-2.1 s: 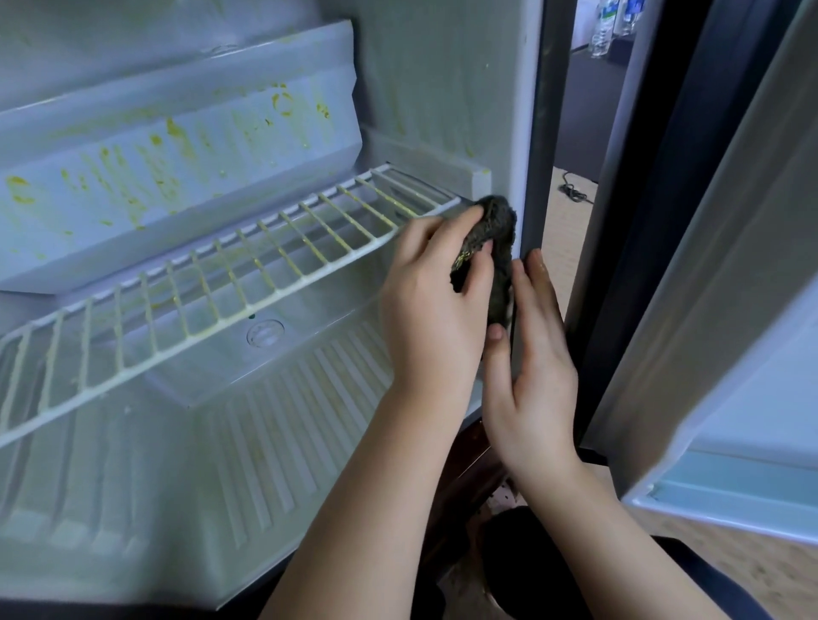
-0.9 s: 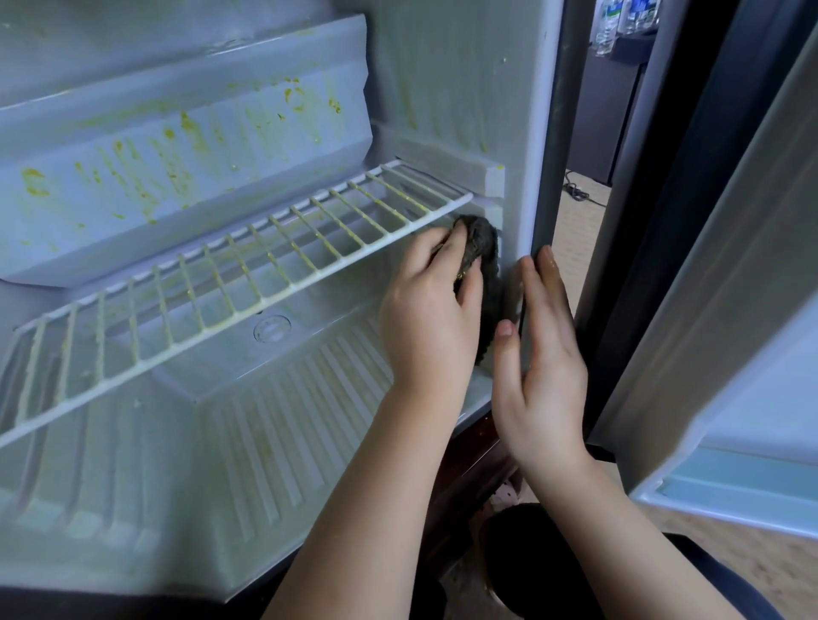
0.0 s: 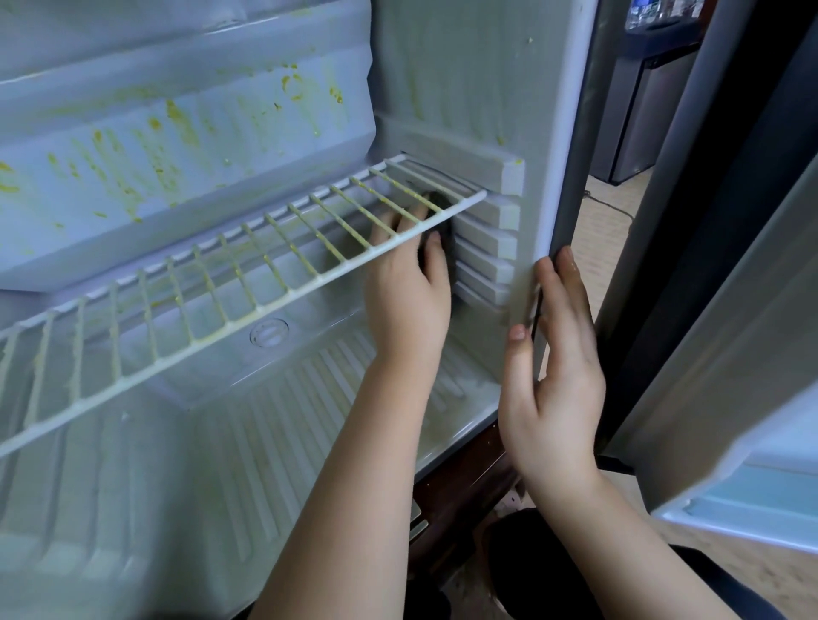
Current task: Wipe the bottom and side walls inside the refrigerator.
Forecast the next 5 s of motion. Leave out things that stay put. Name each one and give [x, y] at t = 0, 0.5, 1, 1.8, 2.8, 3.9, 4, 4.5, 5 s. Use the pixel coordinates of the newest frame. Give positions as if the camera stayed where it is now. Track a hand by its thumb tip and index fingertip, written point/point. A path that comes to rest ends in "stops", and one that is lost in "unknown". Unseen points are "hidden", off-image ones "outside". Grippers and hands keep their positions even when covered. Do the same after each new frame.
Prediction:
dark gray cleaning cloth: [446, 243] [474, 290] [434, 256] [431, 272] [424, 315] [430, 320] [420, 313] [439, 308] [466, 317]
left hand: [426, 238]/[422, 213] [452, 254]/[458, 221] [407, 228]/[402, 196] [411, 243]/[405, 221] [408, 275]/[401, 249] [413, 277]/[409, 256] [399, 268]/[395, 249] [422, 289]/[424, 266] [455, 312]/[462, 287]

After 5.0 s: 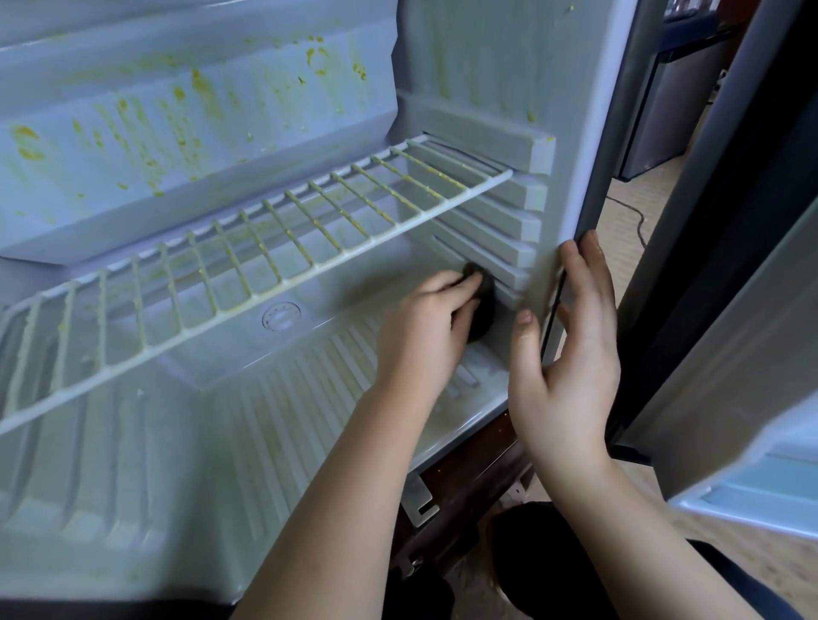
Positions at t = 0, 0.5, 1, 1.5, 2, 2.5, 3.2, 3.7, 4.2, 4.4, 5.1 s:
dark gray cleaning cloth: [482, 303] [461, 301] [514, 343] [501, 352] [581, 105] [556, 98] [208, 554] [234, 499] [275, 436] [278, 428] [216, 383]
left hand: [471, 298]/[479, 273] [447, 274]/[450, 254] [531, 333]/[548, 327] [465, 328]/[485, 299] [161, 430]/[174, 330] unknown
right hand: [534, 315]/[571, 250] [536, 313]/[572, 249] [548, 319]/[577, 255] [499, 360]/[513, 298] [674, 126]/outside [610, 145]/outside [238, 496]/[147, 479] [236, 467]/[227, 451] [260, 366]/[280, 371] [273, 474]/[280, 418] [216, 403]/[206, 396]

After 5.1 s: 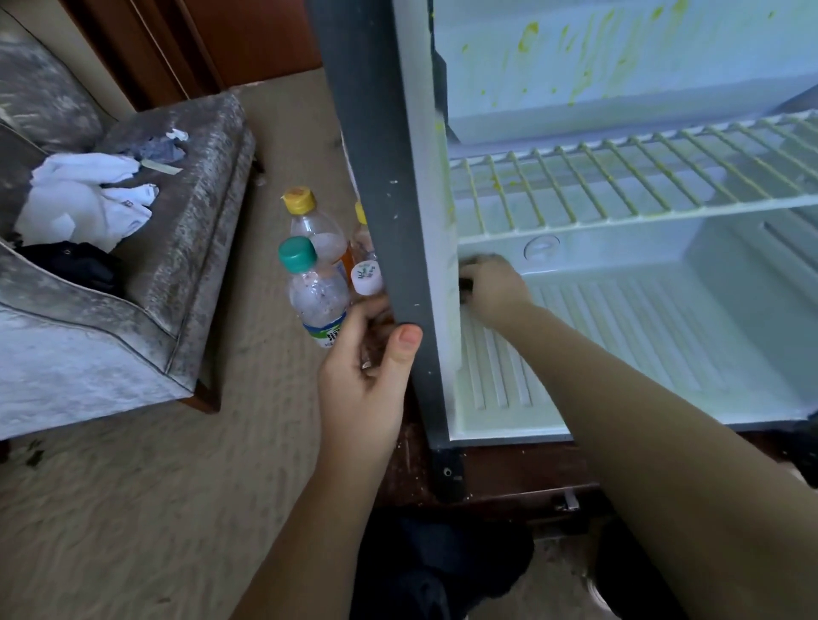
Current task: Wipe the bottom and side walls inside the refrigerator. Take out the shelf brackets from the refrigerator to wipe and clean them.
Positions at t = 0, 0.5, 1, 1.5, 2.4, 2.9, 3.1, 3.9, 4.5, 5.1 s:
dark gray cleaning cloth: [465, 281] [472, 327] [466, 366] [527, 414] [474, 431] [581, 513] [576, 497] [618, 430] [694, 378] [668, 371]
left hand: [412, 325]/[410, 299] [415, 332]/[406, 302] [413, 329]/[404, 301] [409, 344]/[412, 333] [403, 348]/[409, 348] [538, 510]/[533, 498] [578, 548]/[570, 525] [743, 440]/[739, 446] [662, 296]/[666, 272] [790, 235]/[710, 108]
right hand: [460, 297]/[452, 288] [493, 326]/[480, 307] [478, 397]/[461, 386] [555, 443]/[537, 428] [478, 437]/[467, 424] [603, 484]/[586, 480] [628, 475]/[601, 484] [624, 585]/[652, 494] [796, 378]/[776, 339] outside

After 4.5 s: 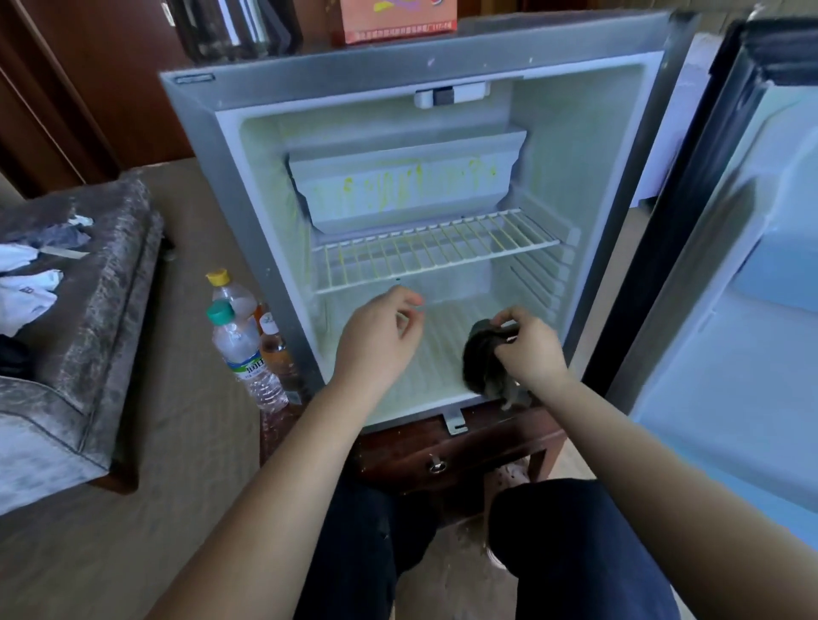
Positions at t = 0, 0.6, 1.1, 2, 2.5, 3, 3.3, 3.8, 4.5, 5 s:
dark gray cleaning cloth: [491, 362] [484, 363] [484, 363] [484, 363] [484, 363] [484, 363] [484, 363] [484, 363] [484, 363] [486, 316]
white wire shelf: [432, 251] [424, 253] [423, 259] [446, 293] [444, 322] [428, 313] [421, 308] [447, 311] [418, 332] [418, 340]
left hand: [415, 310]/[419, 298] [485, 275]/[448, 214] [492, 268]/[455, 209] [501, 310]/[479, 239] [519, 344]/[490, 246] [502, 317]/[423, 239] [482, 313]/[393, 243] [421, 272]/[421, 278] [394, 286]/[398, 290] [396, 288]/[400, 294]
right hand: [507, 346]/[494, 327] [525, 238]/[524, 220] [509, 192]/[506, 138] [517, 192]/[504, 130] [552, 209]/[535, 160] [559, 214]/[564, 188] [516, 272]/[497, 283] [491, 278]/[482, 293] [466, 337]/[475, 314] [494, 305]/[505, 296]

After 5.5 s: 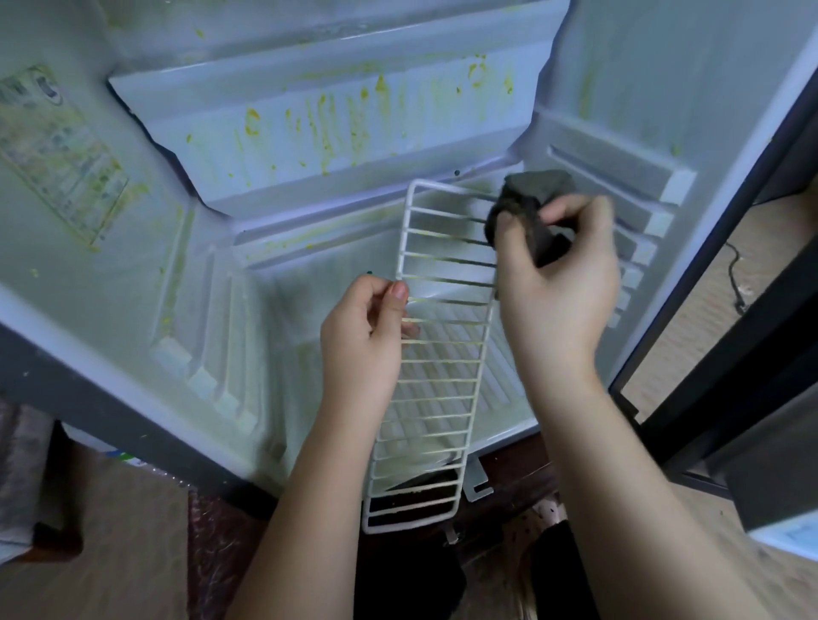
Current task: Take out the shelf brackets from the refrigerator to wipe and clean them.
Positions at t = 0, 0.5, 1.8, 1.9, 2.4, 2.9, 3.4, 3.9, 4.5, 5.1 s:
dark gray cleaning cloth: [530, 215] [435, 239] [480, 286] [482, 285] [488, 230] [478, 230] [393, 136] [489, 180] [360, 165] [411, 160]
white wire shelf: [440, 352] [424, 364] [417, 371] [413, 368] [407, 308] [408, 269] [400, 270] [399, 269] [401, 275] [413, 276]
left hand: [392, 285]/[404, 300] [397, 283]/[405, 301] [395, 287]/[398, 309] [384, 283]/[391, 306] [336, 240]/[355, 256] [326, 229]/[348, 237] [332, 219]/[349, 230] [330, 225]/[344, 234] [331, 223]/[347, 235] [348, 227]/[357, 232]
right hand: [511, 216]/[544, 222] [419, 241]/[425, 207] [477, 264]/[468, 252] [496, 264]/[490, 249] [494, 204]/[496, 176] [481, 224]/[492, 187] [394, 148]/[397, 115] [502, 142]/[500, 115] [358, 165]/[352, 150] [407, 160]/[394, 131]

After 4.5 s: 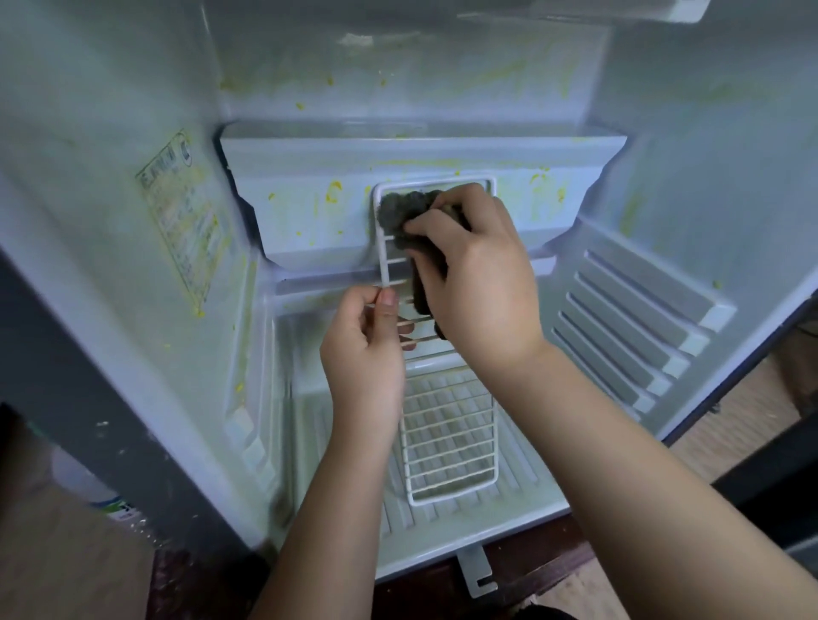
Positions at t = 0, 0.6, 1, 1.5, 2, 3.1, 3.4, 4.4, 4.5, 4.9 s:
dark gray cleaning cloth: [422, 243] [475, 249] [412, 253] [516, 279] [437, 269] [440, 299] [431, 303] [473, 281] [426, 301] [450, 297]
left hand: [383, 291]/[397, 304] [397, 296]/[407, 303] [404, 297]/[416, 315] [398, 301]/[412, 313] [399, 299]/[413, 306] [397, 301]/[419, 301] [389, 315]/[411, 294] [409, 308]/[414, 326] [403, 313]/[412, 326] [398, 311]/[410, 321]
right hand: [423, 244]/[419, 229] [476, 251]/[468, 223] [420, 280]/[412, 263] [529, 264]/[521, 253] [424, 273]/[421, 255] [425, 294]/[428, 266] [414, 288]/[408, 276] [461, 267]/[466, 246] [415, 296]/[414, 284] [457, 286]/[456, 272]

